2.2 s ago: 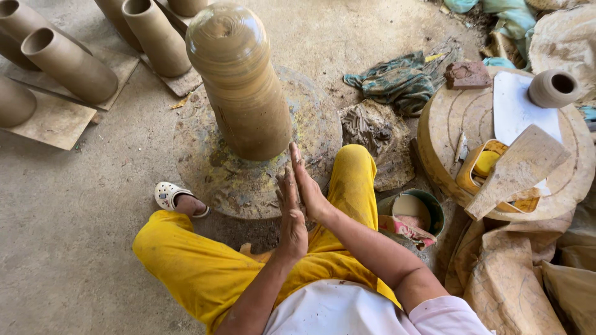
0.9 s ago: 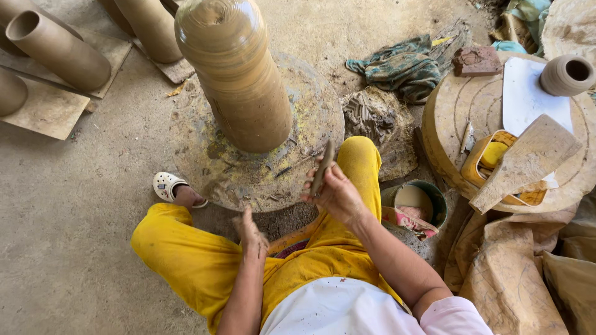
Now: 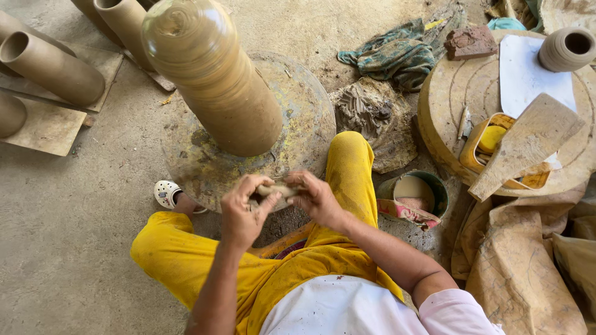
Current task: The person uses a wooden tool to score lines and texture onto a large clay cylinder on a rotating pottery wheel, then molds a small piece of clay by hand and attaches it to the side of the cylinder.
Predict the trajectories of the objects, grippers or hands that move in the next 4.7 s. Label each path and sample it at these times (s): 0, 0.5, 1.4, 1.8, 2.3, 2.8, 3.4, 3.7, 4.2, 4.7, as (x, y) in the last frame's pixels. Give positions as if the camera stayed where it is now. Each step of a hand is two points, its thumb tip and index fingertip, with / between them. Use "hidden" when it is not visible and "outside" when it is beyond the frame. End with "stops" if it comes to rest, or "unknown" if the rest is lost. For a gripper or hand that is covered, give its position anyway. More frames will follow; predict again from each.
small rolled clay coil: (277, 191) (293, 98) (279, 107) (277, 107) (275, 107) (275, 105) (275, 102) (275, 103) (272, 100) (271, 100)
left hand: (280, 193)/(273, 180) (285, 88)/(288, 86) (269, 90)/(274, 88) (265, 88)/(270, 87) (264, 90)/(268, 87) (265, 87)/(268, 85) (265, 87)/(266, 82) (263, 87)/(266, 85) (260, 88)/(262, 85) (256, 86)/(259, 82)
right hand: (289, 200)/(284, 184) (294, 111)/(295, 100) (277, 115)/(279, 110) (275, 114)/(282, 113) (275, 114)/(277, 110) (273, 111)/(278, 106) (272, 112)/(278, 104) (271, 108)/(277, 103) (270, 108)/(276, 101) (269, 108)/(275, 98)

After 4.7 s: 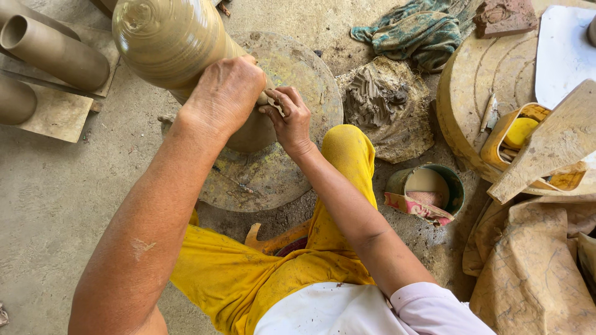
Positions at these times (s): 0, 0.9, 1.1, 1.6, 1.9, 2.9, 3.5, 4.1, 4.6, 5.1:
tall domed clay cylinder: (184, 54) (184, 54) (184, 54) (184, 54) (184, 54) (184, 54) (184, 54) (184, 54) (196, 81) (210, 79)
small rolled clay coil: (263, 97) (259, 92) (260, 91) (258, 91) (263, 90) (244, 94) (210, 181) (284, 227) (296, 214) (251, 196)
short clay strip: hidden hidden hidden hidden hidden hidden (246, 94) (232, 98) stops
left hand: (243, 83)/(246, 79) (243, 82)/(244, 80) (244, 82)/(245, 78) (244, 81)/(245, 76) (247, 84)/(250, 79) (234, 110)/(239, 95) (202, 195)/(192, 189) (279, 225)/(281, 220) (290, 213)/(292, 209) (246, 202)/(234, 183)
right hand: (263, 104)/(269, 92) (261, 97)/(264, 87) (257, 99)/(264, 85) (256, 98)/(261, 85) (259, 96)/(261, 80) (259, 91)/(256, 79) (268, 122)/(263, 84) (280, 112)/(284, 81) (263, 135)/(278, 98) (269, 202)/(261, 190)

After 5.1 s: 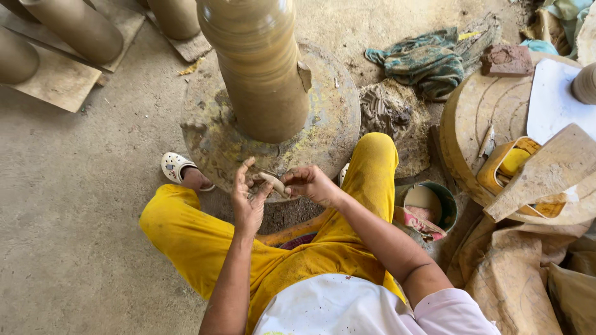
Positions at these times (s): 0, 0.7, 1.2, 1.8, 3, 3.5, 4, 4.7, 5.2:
tall domed clay cylinder: (259, 65) (263, 68) (275, 69) (271, 75) (269, 74) (268, 73) stops
small rolled clay coil: (272, 182) (222, 155) (218, 109) (227, 109) (230, 98) (229, 98) (230, 97) (230, 93) (227, 91)
left hand: (270, 186)/(260, 167) (233, 158)/(221, 150) (234, 112)/(212, 99) (237, 113)/(221, 101) (238, 106)/(226, 90) (237, 105)/(225, 89) (236, 104)/(224, 86) (236, 103)/(199, 79) (233, 97)/(195, 74)
right hand: (286, 191)/(279, 179) (314, 92)/(316, 89) (320, 79)/(313, 80) (318, 75)/(310, 71) (318, 75)/(311, 70) (316, 75)/(310, 72) (316, 76)/(310, 72) (315, 76)/(306, 69) (314, 77)/(310, 72)

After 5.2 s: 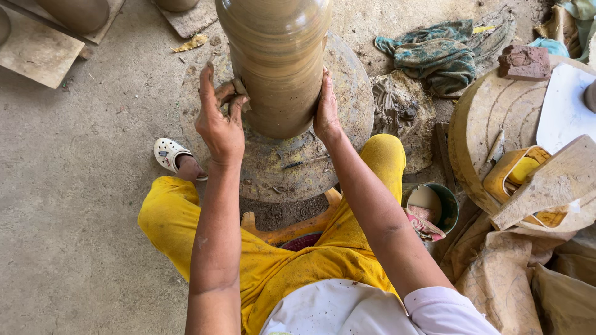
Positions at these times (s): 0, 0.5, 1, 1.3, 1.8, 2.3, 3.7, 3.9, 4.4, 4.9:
tall domed clay cylinder: (277, 63) (278, 63) (277, 63) (276, 62) (273, 60) (266, 56) (273, 68) (274, 67) (277, 65) (275, 56)
small rolled clay coil: (240, 90) (243, 90) (247, 96) (249, 95) (256, 94) (270, 92) (235, 85) (241, 82) stops
left hand: (243, 95)/(205, 69) (242, 93)/(207, 67) (240, 85)/(205, 58) (241, 84)/(201, 54) (235, 86)/(196, 61) (235, 104)/(201, 75) (236, 101)/(226, 93) (244, 118)/(193, 109) (256, 118)/(216, 101) (239, 128)/(199, 111)
right hand: (330, 75)/(323, 67) (330, 76)/(322, 66) (328, 76)/(320, 66) (328, 74)/(320, 65) (326, 79)/(319, 68) (322, 84)/(320, 73) (323, 88)/(324, 74) (326, 87)/(324, 73) (328, 85)/(327, 74) (333, 78)/(336, 52)

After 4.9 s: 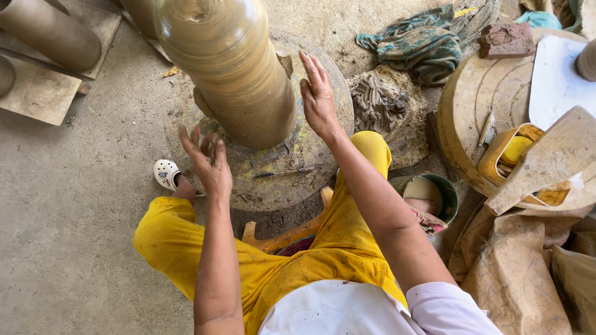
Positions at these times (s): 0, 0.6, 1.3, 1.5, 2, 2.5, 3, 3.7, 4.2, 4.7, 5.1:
tall domed clay cylinder: (233, 70) (233, 70) (233, 70) (233, 70) (233, 70) (233, 70) (226, 69) stops
short clay strip: (286, 64) (284, 62) (287, 67) (286, 66) (287, 63) (286, 66) (281, 77) (279, 95) (270, 100) stops
left hand: (220, 142)/(182, 130) (252, 184)/(230, 173) (146, 166)/(156, 129) (176, 125)/(157, 96) (237, 181)/(208, 175) (236, 181)/(206, 169) (203, 190)/(185, 193) (205, 188)/(187, 192) (205, 187)/(186, 192) (203, 184)/(184, 189) (202, 183)/(185, 186)
right hand: (303, 81)/(303, 56) (292, 71)/(288, 47) (310, 59)/(290, 42) (297, 63)/(281, 45) (295, 64)/(293, 44) (289, 68)/(284, 42) (297, 102)/(280, 77) (300, 131)/(282, 108) (294, 131)/(294, 130) (289, 113)/(270, 93) (289, 119)/(273, 99)

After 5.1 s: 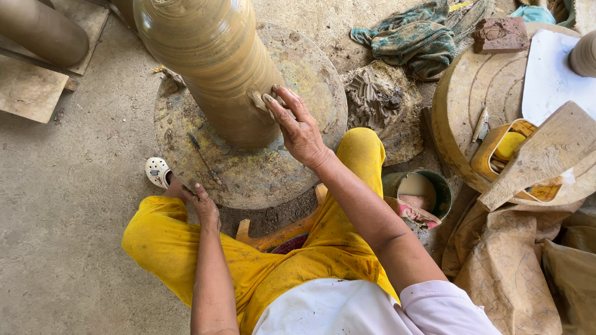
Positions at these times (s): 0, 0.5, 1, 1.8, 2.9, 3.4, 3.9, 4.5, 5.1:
short clay strip: (260, 102) (262, 103) (262, 101) (268, 92) (270, 91) (271, 84) (275, 84) (278, 81) (277, 76)
left hand: (197, 182)/(180, 186) (198, 182)/(182, 186) (202, 185)/(185, 191) (211, 189)/(192, 195) (189, 192)/(181, 198) (201, 183)/(180, 187) (208, 184)/(186, 194) (209, 188)/(190, 195) (212, 190)/(196, 195)
right hand: (283, 119)/(265, 98) (289, 129)/(273, 107) (296, 132)/(281, 104) (273, 132)/(286, 98) (258, 127)/(289, 92) (247, 123)/(286, 92) (263, 120)/(287, 99) (288, 101)/(293, 74) (276, 84)/(278, 75)

